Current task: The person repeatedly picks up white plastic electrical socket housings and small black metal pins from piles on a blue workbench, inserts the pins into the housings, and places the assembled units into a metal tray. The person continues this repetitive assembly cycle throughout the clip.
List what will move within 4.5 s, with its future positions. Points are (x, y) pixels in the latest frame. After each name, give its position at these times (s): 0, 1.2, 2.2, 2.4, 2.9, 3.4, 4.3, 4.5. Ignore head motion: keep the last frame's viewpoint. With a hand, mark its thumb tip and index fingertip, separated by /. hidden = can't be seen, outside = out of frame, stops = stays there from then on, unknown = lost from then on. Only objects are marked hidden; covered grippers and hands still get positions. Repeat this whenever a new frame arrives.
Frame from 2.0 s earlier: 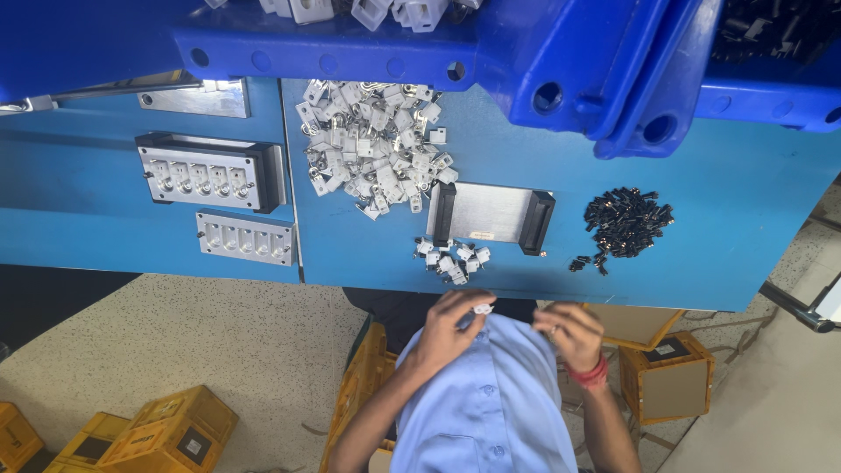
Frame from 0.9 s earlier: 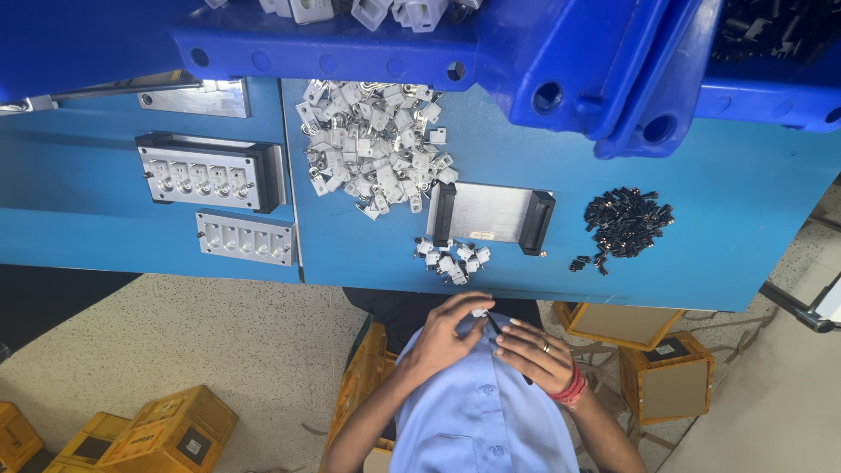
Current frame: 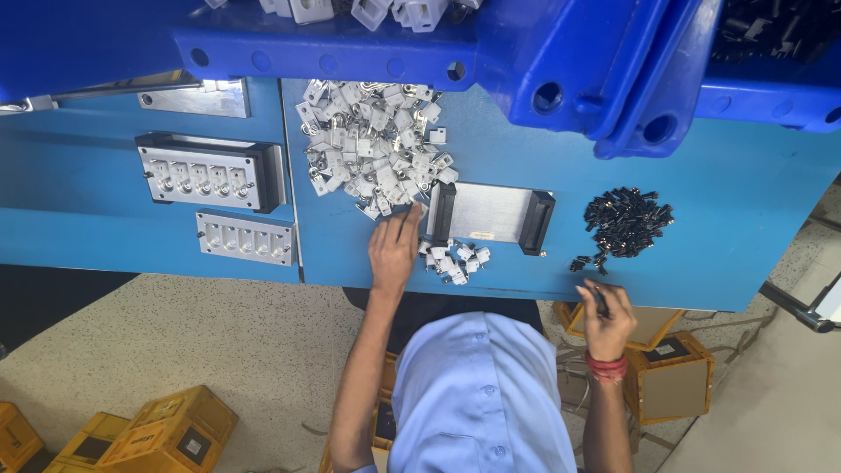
white plastic socket housing: (417, 205) (480, 310) hidden hidden hidden hidden hidden hidden
white plastic socket housing: hidden (383, 207) (383, 207) (387, 207) (456, 295) (489, 321) (471, 267) hidden
small black metal pin: (576, 267) (528, 339) hidden hidden hidden hidden hidden hidden
small black metal pin: hidden (579, 261) (579, 261) (579, 261) (579, 263) (500, 323) hidden hidden
left hand: (415, 221)/(416, 202) (483, 314)/(490, 293) (405, 237)/(392, 221) (392, 217)/(378, 203) (464, 301)/(461, 284) (493, 329)/(500, 307) (463, 296)/(477, 273) (470, 284)/(470, 260)
right hand: (583, 288)/(591, 279) (519, 370)/(520, 362) (592, 301)/(588, 292) (588, 284)/(595, 274) (577, 267)/(586, 265) (499, 328)/(505, 317) (532, 313)/(529, 304) (575, 270)/(575, 256)

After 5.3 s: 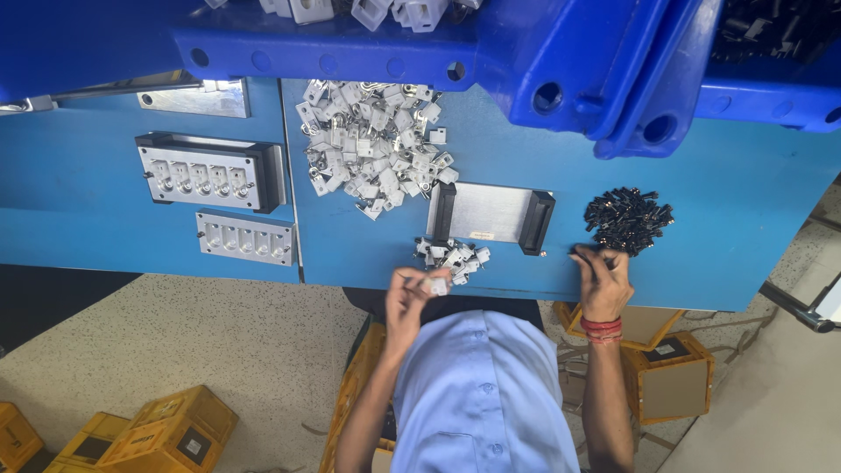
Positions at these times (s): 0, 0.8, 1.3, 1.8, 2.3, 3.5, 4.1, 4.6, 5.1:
metal tray with five slots: (246, 238) (246, 238) (246, 238) (246, 238) (368, 284) (490, 221) stops
white plastic socket housing: (438, 285) (484, 316) (481, 318) (519, 324) (557, 307) (527, 226) stops
white plastic socket housing: hidden hidden hidden hidden hidden hidden (481, 257) (485, 262) (496, 270)
small black metal pin: (576, 250) (504, 304) (495, 326) hidden hidden hidden hidden hidden hidden
left hand: (428, 283)/(428, 272) (487, 322)/(494, 304) (487, 326)/(493, 307) (327, 276)/(332, 243) (375, 312)/(360, 258) (456, 256)/(453, 236) (460, 279)/(459, 261) (458, 230)/(455, 207) (441, 268)/(434, 262)
right hand: (575, 258)/(583, 249) (516, 317)/(516, 307) (504, 366)/(501, 353) (508, 336)/(522, 312) (546, 316)/(559, 295) (521, 245)/(541, 218) (485, 274)/(486, 245) (491, 275)/(485, 251) (496, 282)/(500, 263)

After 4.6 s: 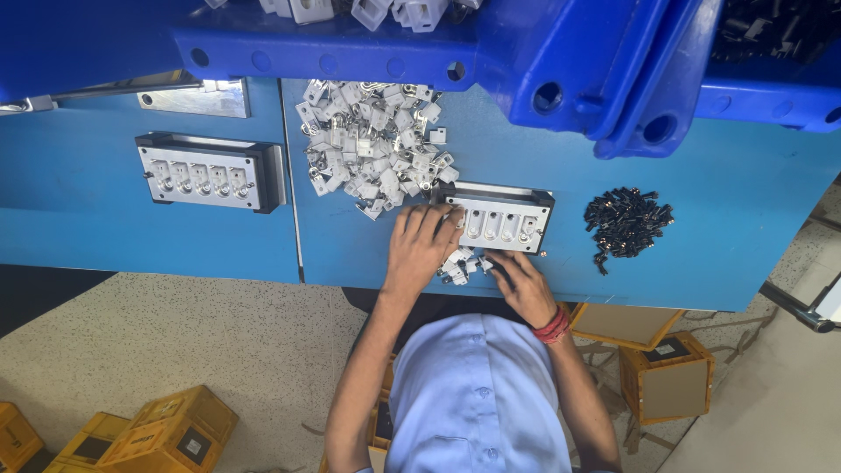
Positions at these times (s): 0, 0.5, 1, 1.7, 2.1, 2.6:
white plastic socket housing: (486, 263) (498, 271) (478, 227) stops
white plastic socket housing: hidden hidden (446, 283) (474, 281) (497, 223) (494, 226)
white plastic socket housing: hidden hidden hidden (431, 261) (432, 264) (470, 290)
left hand: (460, 230)/(456, 208) (442, 268)/(435, 262) (434, 292)/(433, 284) (455, 294)/(455, 289) (433, 267)/(427, 264) (459, 298)/(460, 290)
right hand: (493, 275)/(487, 251) (498, 282)/(502, 264) (474, 236)/(480, 212) (468, 298)/(475, 274) (488, 241)/(500, 216) (473, 305)/(477, 280)

